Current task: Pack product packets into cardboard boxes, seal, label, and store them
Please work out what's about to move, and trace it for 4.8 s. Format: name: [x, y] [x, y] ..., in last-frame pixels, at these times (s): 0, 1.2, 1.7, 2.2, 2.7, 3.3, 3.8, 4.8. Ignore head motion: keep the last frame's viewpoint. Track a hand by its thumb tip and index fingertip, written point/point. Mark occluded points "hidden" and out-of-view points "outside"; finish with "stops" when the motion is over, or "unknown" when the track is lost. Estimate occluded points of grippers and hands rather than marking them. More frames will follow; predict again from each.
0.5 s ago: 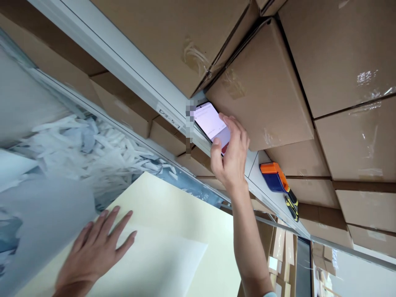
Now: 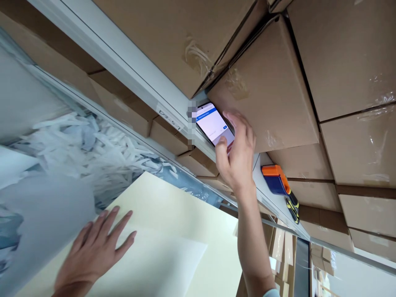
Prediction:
left hand: [132, 230]/[130, 212] [133, 231]/[129, 213] [133, 230]/[130, 213] [129, 232]/[129, 214] [129, 233]/[130, 215] [128, 234]/[130, 216] [126, 235]/[130, 216] outside
right hand: [221, 139]/[223, 112] [247, 159]/[251, 142] [196, 215]/[188, 212] [149, 277]/[149, 253] [148, 281]/[149, 253] [145, 282]/[149, 254] [147, 281]/[149, 254] [163, 268]/[166, 241]

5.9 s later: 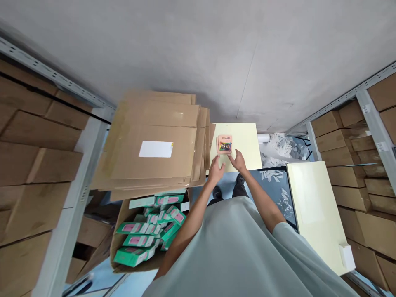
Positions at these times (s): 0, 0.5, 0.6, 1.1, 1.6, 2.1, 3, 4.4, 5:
pink printed product packet: [225, 144] [224, 143] [224, 143] [241, 155] [303, 192] [358, 221] [389, 228] [392, 236] [388, 235]
left hand: [223, 163]/[220, 154] [224, 154]/[223, 148] [225, 155]/[223, 149] [236, 159]/[232, 160] [290, 191]/[285, 189] [352, 210]/[341, 204] [379, 228]/[371, 223] [379, 238]/[381, 239] [386, 232]/[368, 227]
right hand: [228, 154]/[234, 149] [227, 151]/[227, 148] [229, 151]/[228, 149] [245, 157]/[245, 161] [309, 207]/[302, 202] [366, 238]/[355, 228] [385, 231]/[380, 226] [391, 238]/[377, 229] outside/[377, 236]

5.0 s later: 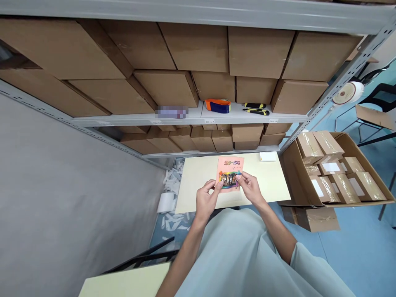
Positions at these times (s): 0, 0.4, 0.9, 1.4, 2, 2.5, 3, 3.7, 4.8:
pink printed product packet: [230, 173] [222, 168] [224, 176] [219, 174] [226, 174] [230, 178] [233, 178] [228, 182] [220, 190]
left hand: [223, 182]/[224, 187] [215, 179]/[217, 182] [217, 182]/[214, 174] [211, 180]/[212, 184] [221, 187]/[222, 179] [225, 188]/[224, 188] [230, 188]/[229, 188] [228, 189]/[228, 189] [210, 190]/[210, 190]
right hand: [235, 175]/[232, 180] [228, 183]/[227, 174] [233, 180]/[227, 180] [234, 177]/[233, 171] [229, 182]/[227, 189] [234, 178]/[237, 189] [238, 181]/[233, 188] [238, 192]/[233, 179] [226, 203]/[222, 208]

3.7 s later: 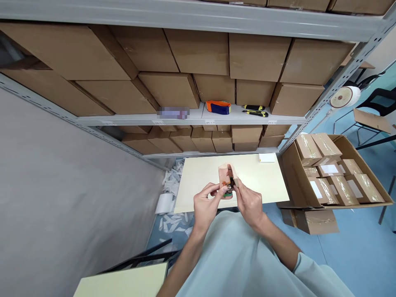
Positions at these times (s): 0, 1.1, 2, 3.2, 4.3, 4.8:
pink printed product packet: [227, 181] [219, 188] [204, 186] [193, 167] stops
translucent white wrapping sheet: [189, 195] [189, 195] [189, 195] [196, 194] [226, 187] [228, 189]
left hand: [226, 186]/[226, 186] [209, 187]/[209, 187] [191, 190]/[193, 193] [178, 185]/[178, 183] [203, 188]/[201, 190] [224, 189]/[220, 189]
right hand: [236, 190]/[231, 176] [224, 199]/[220, 204] [205, 183]/[206, 184] [223, 177]/[225, 176] [273, 181]/[272, 183] [286, 183]/[283, 183]

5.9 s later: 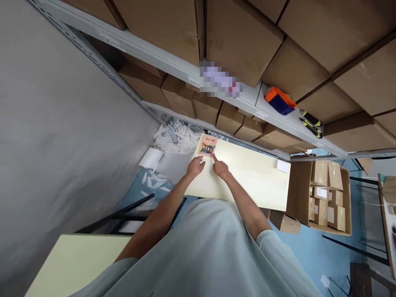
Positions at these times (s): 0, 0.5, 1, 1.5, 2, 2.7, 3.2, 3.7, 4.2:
pink printed product packet: [208, 146] [207, 146] [236, 164] [265, 186] [264, 185] [269, 185] [272, 181] [262, 184] [263, 184]
translucent white wrapping sheet: [228, 178] [228, 178] [228, 178] [228, 178] [228, 178] [234, 185] [234, 181] [225, 181] [228, 182]
left hand: [203, 163]/[203, 158] [201, 151]/[202, 150] [231, 167]/[230, 167] [260, 193]/[257, 195] [258, 191]/[256, 192] [266, 190]/[266, 186] [269, 186]/[265, 186] [254, 186]/[254, 186] [256, 186]/[257, 183]

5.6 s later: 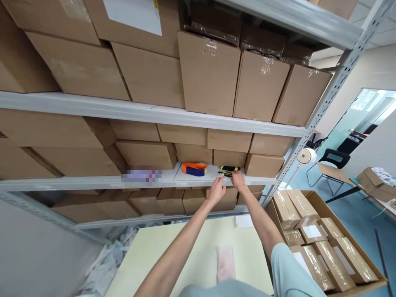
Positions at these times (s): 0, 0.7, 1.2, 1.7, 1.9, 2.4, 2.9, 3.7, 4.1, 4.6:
translucent white wrapping sheet: [167, 272] [167, 272] [174, 279] [171, 279] [169, 280] [164, 287] stops
yellow and black utility knife: [226, 173] [228, 294] [227, 262] [224, 262] [225, 264] [228, 287] outside [236, 228] [226, 176] [226, 175]
left hand: [224, 185]/[226, 176] [230, 287]/outside [217, 252]/[215, 264] [217, 248]/[215, 262] [216, 248]/[215, 261] [217, 249]/[215, 261] [218, 250]/[215, 261] [228, 227]/[228, 230] [228, 180]/[228, 180] [221, 218]/[219, 219]
right hand: [231, 177]/[231, 173] [228, 295]/[229, 281] [224, 262]/[228, 254] [225, 265]/[224, 251] [226, 269]/[224, 255] [227, 293]/[227, 274] outside [235, 233]/[237, 225] [230, 180]/[229, 173] [230, 178]/[228, 172]

